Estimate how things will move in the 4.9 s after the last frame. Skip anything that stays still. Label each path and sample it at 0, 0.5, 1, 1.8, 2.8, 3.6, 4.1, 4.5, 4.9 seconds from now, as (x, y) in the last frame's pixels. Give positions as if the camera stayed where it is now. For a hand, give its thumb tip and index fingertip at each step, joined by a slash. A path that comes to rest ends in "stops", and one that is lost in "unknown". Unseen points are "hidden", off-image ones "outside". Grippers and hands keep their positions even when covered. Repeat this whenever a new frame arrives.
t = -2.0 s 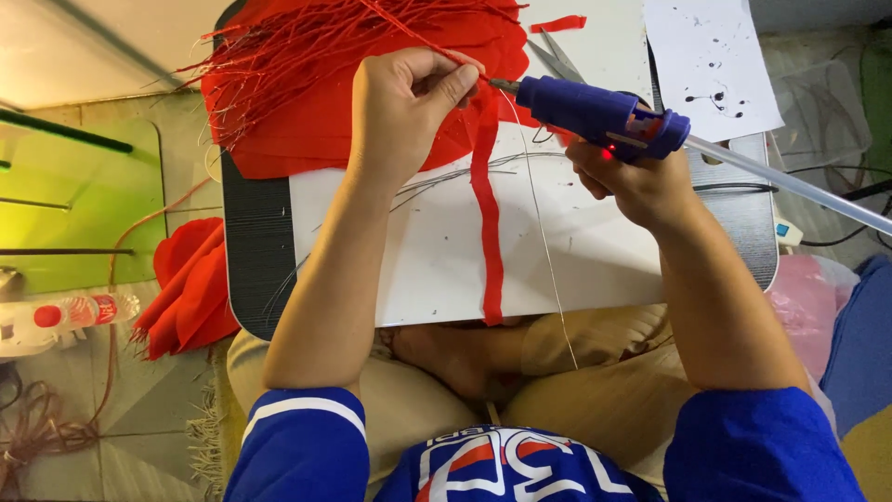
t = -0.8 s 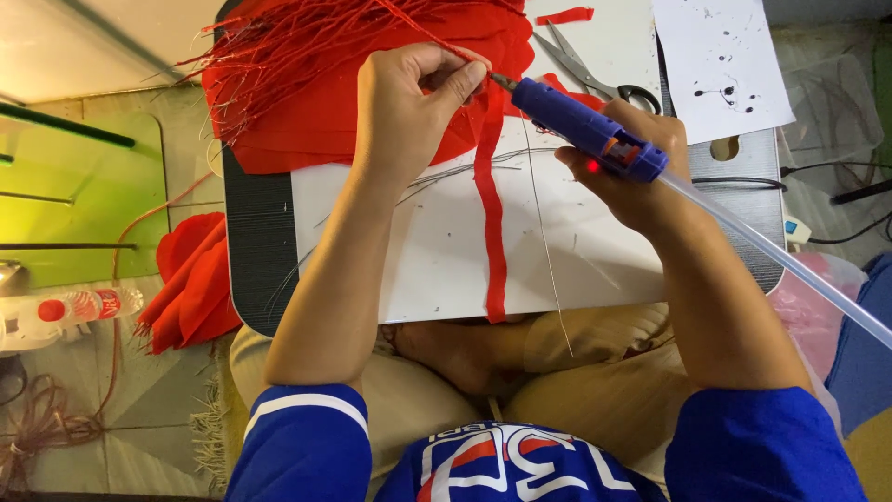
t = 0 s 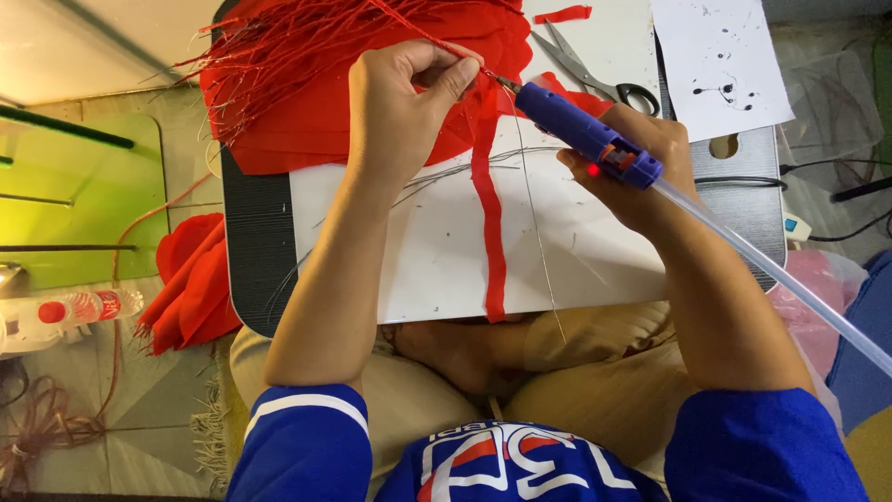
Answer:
blue hot glue gun: (588, 134) (595, 145) (595, 142) (588, 133) (611, 152) (707, 84) (718, 78) stops
thin wire partly wrapped in red: (499, 82) (498, 84) (496, 84) (504, 89) (506, 91) (492, 76) (476, 51) (471, 56) (494, 87)
long red fabric strip: (489, 202) (489, 202) (488, 202) (491, 207) (493, 208) (493, 213) (490, 215) (517, 212) (593, 204)
left hand: (476, 66)/(473, 63) (474, 64)/(472, 61) (479, 69)/(476, 65) (484, 74)/(481, 70) (485, 71)/(484, 70) (465, 60)/(467, 57) (449, 44)/(449, 40) (446, 41)/(445, 40) (473, 70)/(473, 70)
right hand: (559, 165)/(582, 142) (570, 170)/(598, 151) (569, 173)/(594, 152) (562, 164)/(593, 142) (583, 186)/(610, 156) (736, 128)/(759, 44) (442, 101)/(497, 109) (510, 90)/(517, 93) (560, 66)/(560, 69)

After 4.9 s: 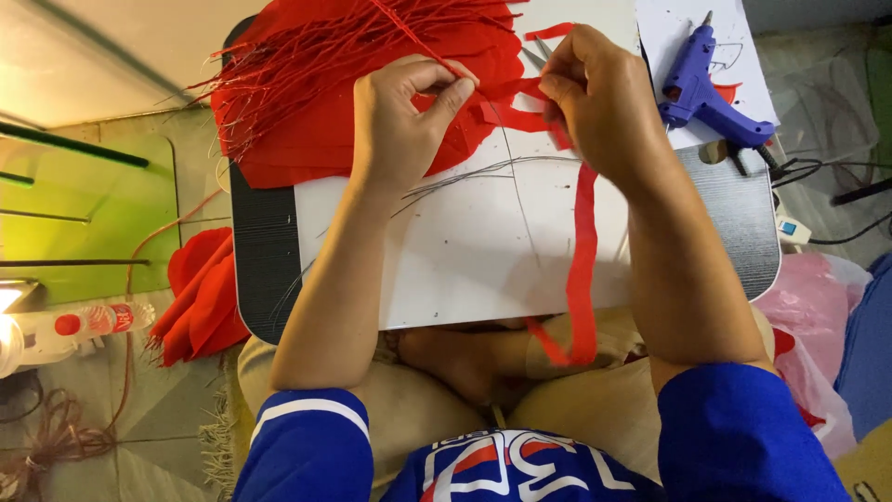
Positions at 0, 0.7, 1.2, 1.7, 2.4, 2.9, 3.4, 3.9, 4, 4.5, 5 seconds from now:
thin wire partly wrapped in red: (489, 102) (507, 130) (458, 65) (477, 66) (486, 87) (499, 118) (463, 72) (461, 65) (468, 68) (468, 60) (475, 65)
long red fabric strip: (585, 209) (569, 211) (495, 187) (496, 216) (538, 184) (539, 229) (477, 198) (564, 260) (565, 269) (547, 260) (503, 204)
left hand: (470, 86)/(470, 86) (503, 131)/(511, 121) (427, 45)/(433, 39) (448, 61)/(451, 51) (473, 78)/(478, 70) (497, 105)/(503, 109) (447, 57)/(451, 51) (440, 51)/(446, 49) (444, 56)/(449, 54) (437, 58)/(439, 57) (455, 62)/(458, 61)
right hand: (550, 82)/(550, 85) (506, 177)/(517, 175) (573, 53)/(563, 6) (461, 105)/(490, 113) (540, 79)/(539, 78) (512, 152)/(510, 149) (472, 114)/(510, 61) (465, 125)/(487, 82) (453, 134)/(487, 79) (480, 83)/(498, 74) (519, 73)/(534, 71)

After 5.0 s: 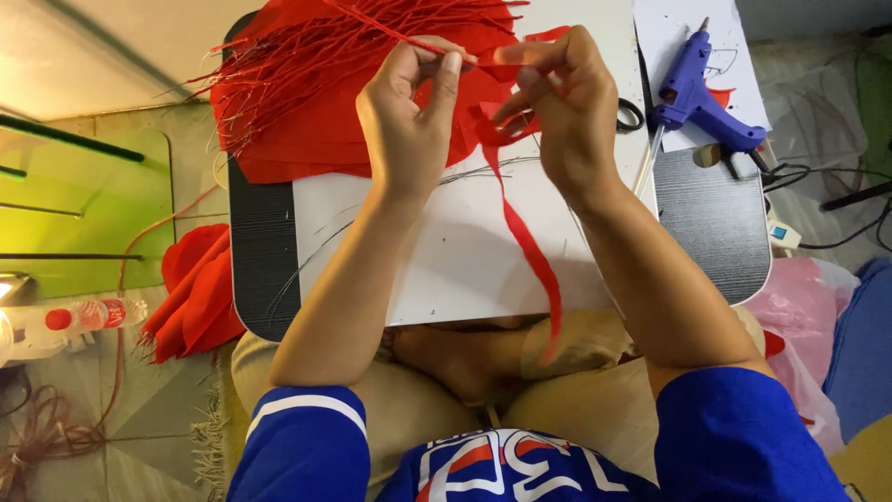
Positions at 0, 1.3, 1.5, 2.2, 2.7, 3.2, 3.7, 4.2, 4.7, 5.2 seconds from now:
thin wire partly wrapped in red: (481, 63) (482, 109) (452, 58) (421, 54) (401, 31) (471, 60) (488, 77) (463, 26) (463, 56) (437, 81)
long red fabric strip: (505, 202) (525, 217) (505, 151) outside (575, 84) (597, 76) (647, 77) (661, 67) (472, 121) (456, 164)
left hand: (461, 60)/(465, 58) (464, 78)/(453, 64) (390, 26)/(373, 21) (406, 35)/(396, 32) (376, 19)/(366, 21) (454, 55)/(444, 57) (482, 80)/(477, 75) (350, 27)/(402, 15) (424, 47)/(436, 41) (383, 28)/(399, 6)
right hand: (524, 72)/(539, 71) (511, 147)/(506, 146) (645, 41)/(632, 29) outside (596, 117)/(639, 126) (475, 103)/(502, 74) (492, 85)/(493, 81) (506, 6)/(502, 25) (491, 44)/(483, 55) (448, 101)/(462, 111)

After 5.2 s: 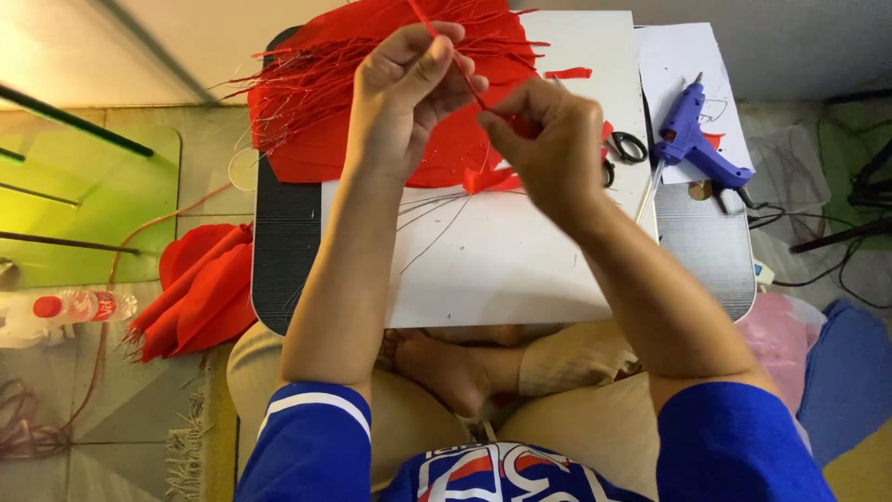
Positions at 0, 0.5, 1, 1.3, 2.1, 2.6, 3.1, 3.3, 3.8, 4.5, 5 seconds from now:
thin wire partly wrapped in red: (479, 102) (486, 164) (541, 241) (546, 242) (522, 252) (521, 256) (500, 248) (509, 250) (498, 243) (524, 249) (525, 247)
long red fabric strip: (488, 180) (500, 254) (519, 304) (552, 203) (546, 231) (553, 251) (561, 255) (554, 256) (566, 249) (549, 352) (547, 351)
left hand: (439, 50)/(453, 31) (432, 61)/(462, 47) (533, 175)/(553, 172) (565, 256)/(574, 242) (543, 264)/(539, 263) (541, 273)/(533, 253) (517, 259)/(510, 239) (525, 265)/(517, 245) (508, 254)/(504, 242) (545, 259)/(542, 242) (540, 253)/(545, 248)
right hand: (486, 121)/(499, 131) (507, 185)/(503, 193) (547, 264)/(546, 267) (545, 262)/(545, 267) (531, 267)/(534, 278) (531, 283)/(532, 290) (516, 289)/(520, 299) (516, 286)/(520, 296) (496, 316)/(515, 282) (524, 279)/(526, 275) (523, 272)/(525, 265)

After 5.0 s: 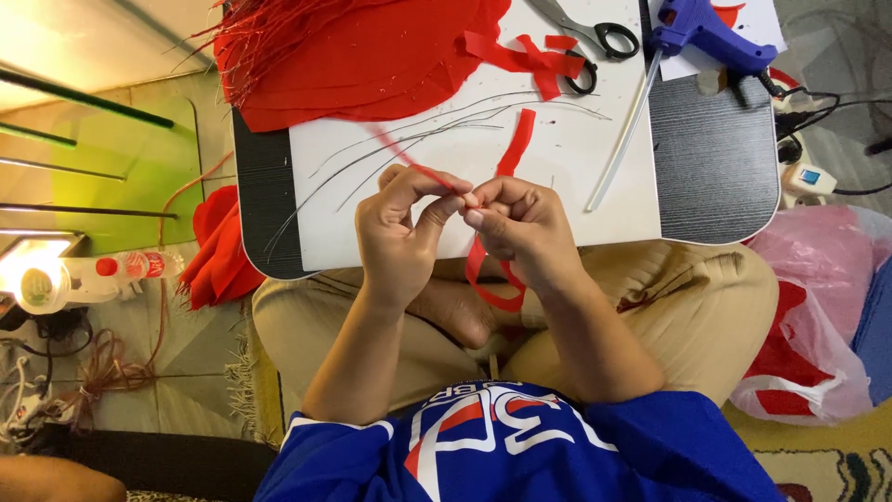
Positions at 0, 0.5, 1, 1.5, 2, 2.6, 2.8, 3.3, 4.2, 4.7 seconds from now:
thin wire partly wrapped in red: (457, 190) (459, 191) (451, 193) (459, 195) (464, 123) outside outside outside outside outside
long red fabric strip: (496, 300) (494, 297) (495, 295) (492, 290) (509, 254) (507, 92) (502, 122) (427, 170) (515, 137) (512, 161)
left hand: (466, 195)/(470, 189) (463, 191)/(469, 188) (465, 193)/(466, 188) (478, 197)/(478, 197) (458, 131)/(467, 121) outside outside outside outside outside
right hand: (466, 216)/(469, 209) (468, 215)/(477, 209) (463, 217)/(471, 202) (455, 221)/(468, 203) (484, 159)/(484, 151) outside outside outside (439, 0)/(451, 11) outside

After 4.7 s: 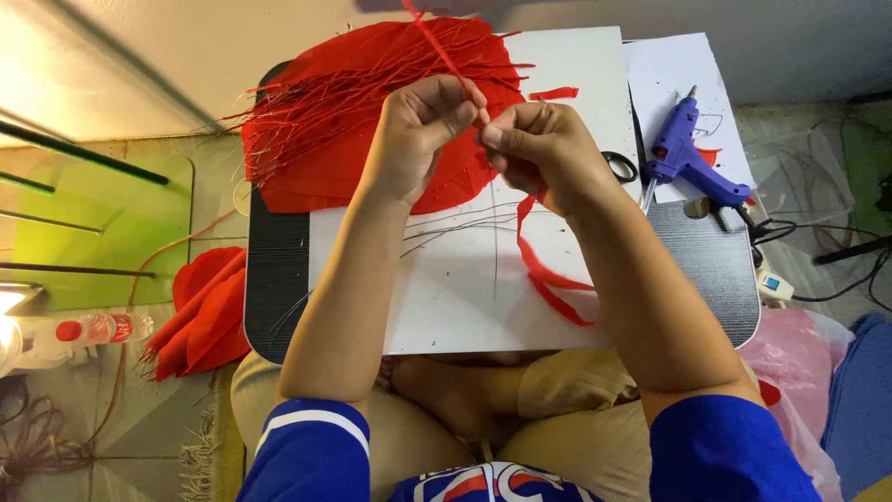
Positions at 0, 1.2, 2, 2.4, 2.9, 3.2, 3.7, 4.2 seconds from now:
thin wire partly wrapped in red: (481, 119) (477, 116) (480, 124) (480, 125) (485, 122) (479, 125) (485, 129) (479, 140)
long red fabric strip: (535, 268) (550, 256) (559, 253) (557, 265) (556, 254) (558, 259) (576, 284) (562, 265)
left hand: (476, 109)/(479, 107) (484, 108)/(482, 69) (476, 102)/(488, 69) (481, 109)/(483, 97) (479, 109)/(484, 69) (482, 112)/(483, 102) (489, 111)/(480, 88) (465, 108)/(473, 120)
right hand: (492, 132)/(495, 142) (483, 131)/(494, 143) (485, 141)/(497, 153) (481, 133)/(488, 154) (485, 137)/(499, 153) (482, 138)/(488, 155) (489, 140)/(496, 158) (481, 150)/(476, 169)

